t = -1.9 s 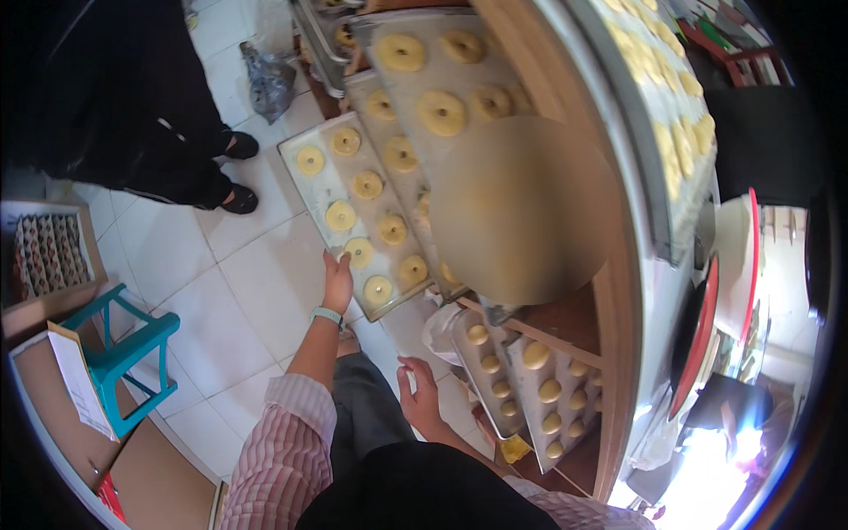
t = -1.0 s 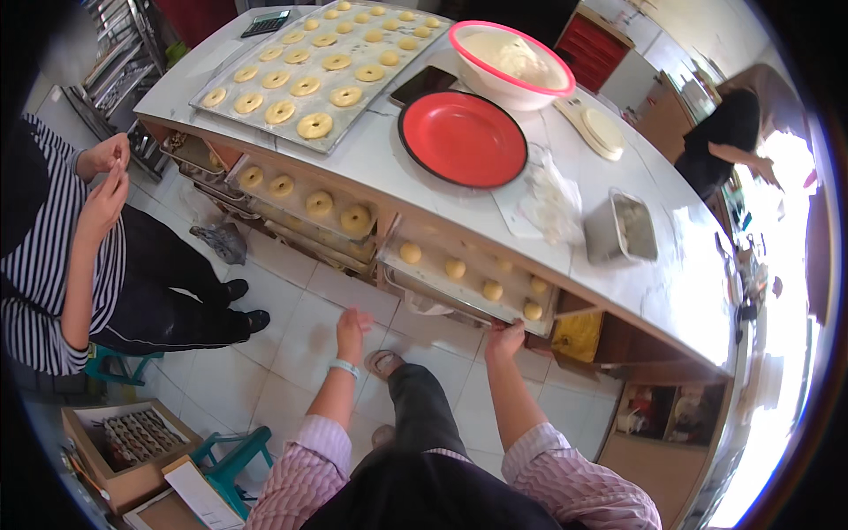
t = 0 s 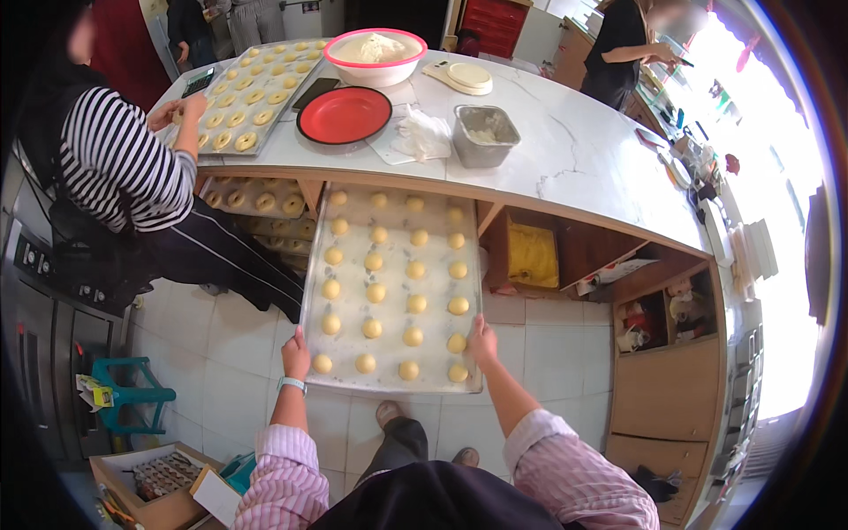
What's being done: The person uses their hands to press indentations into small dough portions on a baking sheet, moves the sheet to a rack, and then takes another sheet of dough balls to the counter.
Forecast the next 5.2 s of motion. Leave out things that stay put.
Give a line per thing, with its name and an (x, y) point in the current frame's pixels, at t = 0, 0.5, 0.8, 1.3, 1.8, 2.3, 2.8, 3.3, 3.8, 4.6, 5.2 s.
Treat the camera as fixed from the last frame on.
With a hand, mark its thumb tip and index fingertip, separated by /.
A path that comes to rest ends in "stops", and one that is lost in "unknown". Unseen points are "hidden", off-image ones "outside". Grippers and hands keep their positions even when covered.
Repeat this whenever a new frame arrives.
baking sheet of dough balls: (395, 285) (431, 390) (524, 399) (603, 317) (596, 178) (572, 140) stops
pale yellow dough piece: (322, 363) (322, 363) (322, 363) (322, 363) (322, 363) (322, 363) hidden hidden hidden (518, 228) (525, 214)
left hand: (301, 326)/(305, 343) (324, 468)/(328, 474) (389, 480)/(386, 484) (481, 384)/(467, 396) (521, 216)/(509, 230) (514, 175)/(502, 188) (482, 183)/(474, 190) (503, 148)/(536, 161) (490, 158)/(506, 171) (492, 193)/(502, 197) (553, 187)/(553, 192)
right hand: (480, 317)/(475, 329) (522, 426)/(512, 429) (592, 434)/(576, 436) (649, 370)/(632, 380) (644, 246)/(644, 250) (627, 195)/(629, 195) (468, 149)/(457, 149) (539, 159)/(527, 146) (548, 218)/(540, 190) (557, 205)/(550, 198) (568, 198)/(566, 182)

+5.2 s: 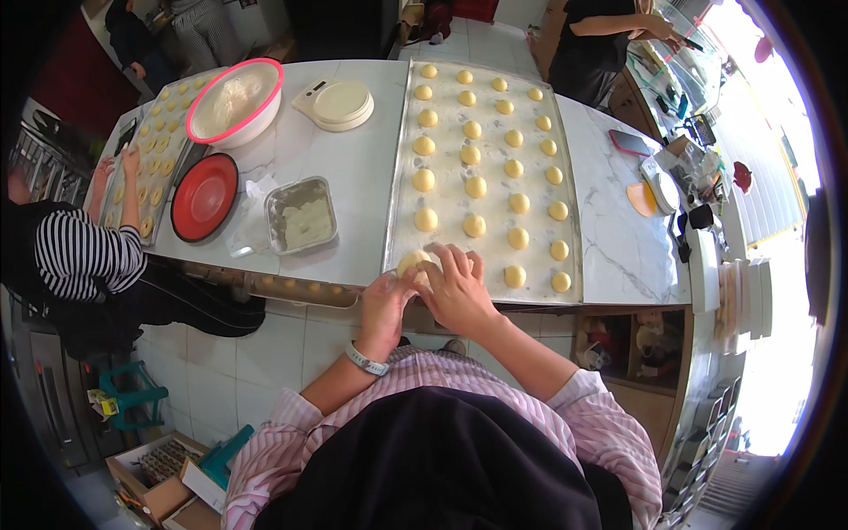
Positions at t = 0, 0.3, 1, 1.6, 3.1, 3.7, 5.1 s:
pale yellow dough piece: (416, 266) (428, 260) (454, 269) (455, 260) (429, 265) stops
left hand: (408, 271)/(416, 270) (432, 264)/(432, 253) (448, 249)/(451, 247) (449, 245)/(452, 250) (393, 245)/(388, 241) (437, 293)/(425, 255) (434, 288)/(428, 262)
right hand: (421, 289)/(425, 265) (444, 269)/(446, 248) (469, 255)/(464, 238) (473, 255)/(467, 244) (440, 256)/(437, 243) (448, 303)/(456, 261) (473, 284)/(470, 269)

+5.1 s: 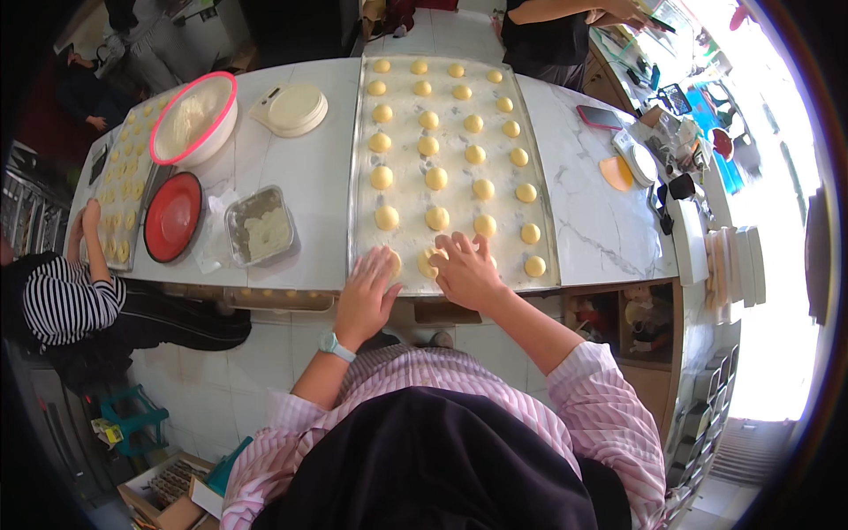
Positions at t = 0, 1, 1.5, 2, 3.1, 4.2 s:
pale yellow dough piece: (432, 262) (435, 257) (449, 261) (456, 263) (453, 271) (433, 263)
left hand: (399, 285)/(391, 260) (437, 258)/(436, 248) (438, 253)/(437, 240) (446, 248)/(449, 245) (442, 247)/(446, 256) (420, 254)/(424, 249)
right hand: (441, 278)/(436, 262) (451, 257)/(449, 237) (454, 254)/(452, 239) (464, 251)/(459, 236) (462, 259)/(456, 246) (442, 259)/(439, 240)

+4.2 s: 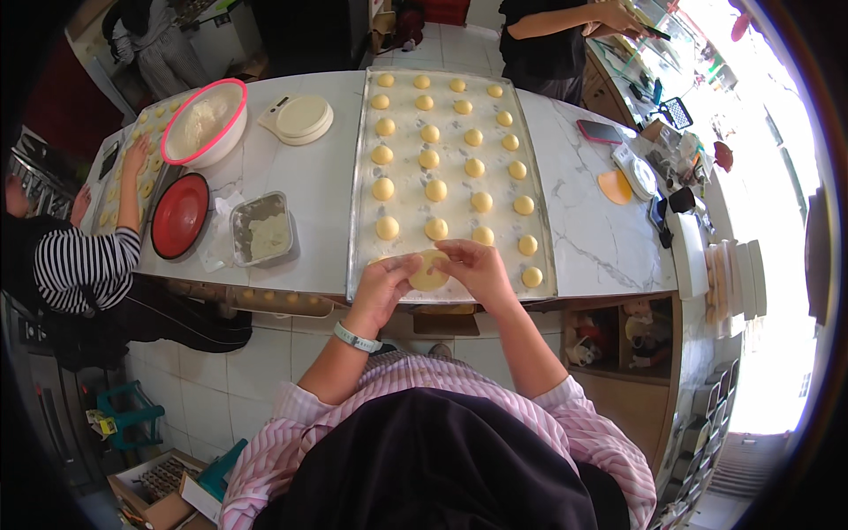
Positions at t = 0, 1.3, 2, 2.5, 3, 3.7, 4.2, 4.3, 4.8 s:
pale yellow dough piece: (428, 270) (445, 266) (446, 279) (436, 272) stops
left hand: (416, 261)/(421, 257) (436, 252)/(441, 255) (442, 258)/(445, 266) (399, 245)/(396, 242) (325, 280)/(334, 283) (354, 228)/(407, 246) (385, 234)/(416, 242) (385, 237)/(413, 243) (382, 252)/(406, 254)
right hand: (437, 267)/(435, 249) (461, 263)/(457, 248) (457, 272)/(453, 255) (439, 275)/(434, 265) (301, 223)/(283, 219) (397, 292)/(412, 252) (457, 300)/(474, 267) (465, 296)/(478, 264) (490, 296)/(483, 281)

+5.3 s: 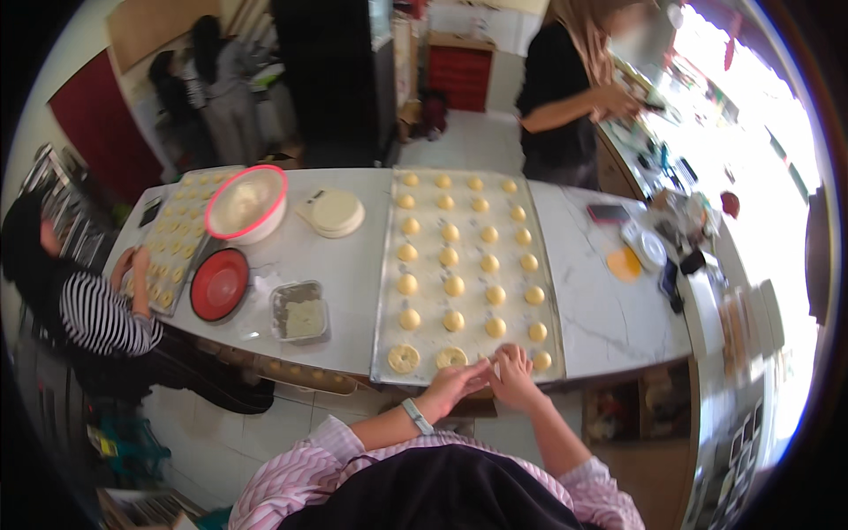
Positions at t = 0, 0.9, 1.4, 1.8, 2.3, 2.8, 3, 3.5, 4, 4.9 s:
left hand: (481, 361)/(487, 366) (500, 351)/(501, 341) (493, 351)/(496, 348) (489, 345)/(493, 346) (497, 346)/(499, 353) (498, 347)/(498, 358) (501, 350)/(501, 359) (457, 331)/(461, 331) (500, 390)/(497, 352) (497, 386)/(496, 355)
right hand: (486, 372)/(493, 359) (509, 352)/(509, 338) (506, 355)/(504, 343) (512, 356)/(508, 345) (511, 360)/(507, 349) (508, 364)/(505, 351) (506, 362)/(503, 350) (503, 356)/(506, 341) (520, 379)/(535, 351) (544, 371)/(536, 364)

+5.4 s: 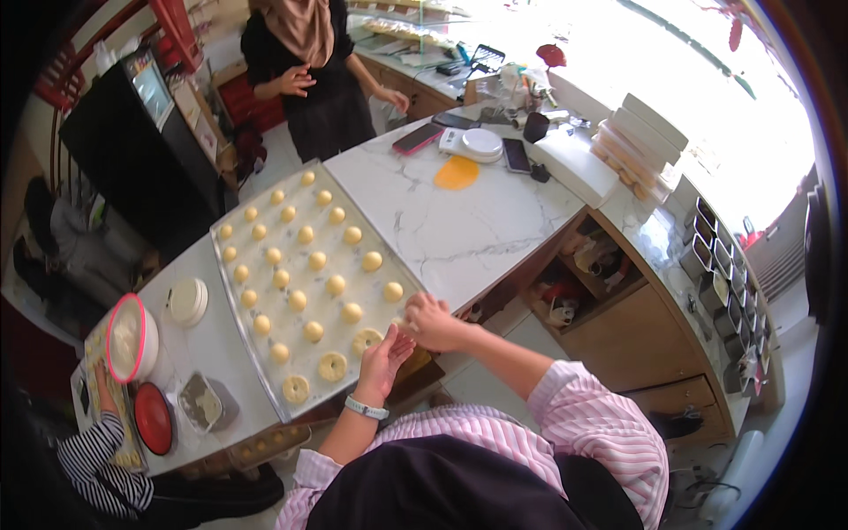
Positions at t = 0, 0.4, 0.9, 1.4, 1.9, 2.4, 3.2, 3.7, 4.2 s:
pale yellow dough piece: (408, 322) (437, 310) (473, 314) (453, 331) (436, 340) (434, 339) (431, 334) (410, 315) (350, 337)
left hand: (394, 327)/(404, 334) (404, 315)/(413, 313) (422, 314)/(418, 303) (411, 322)/(412, 313) (416, 322)/(422, 319) (418, 318)/(426, 323) (421, 314)/(429, 324) (313, 344)/(320, 340) (259, 434)/(268, 428)
right hand: (410, 336)/(411, 322) (420, 336)/(417, 316) (447, 315)/(444, 303) (440, 327)/(434, 316) (441, 325)/(432, 316) (438, 325)/(430, 318) (435, 322)/(430, 312) (422, 308)/(417, 301) (208, 389)/(204, 387)

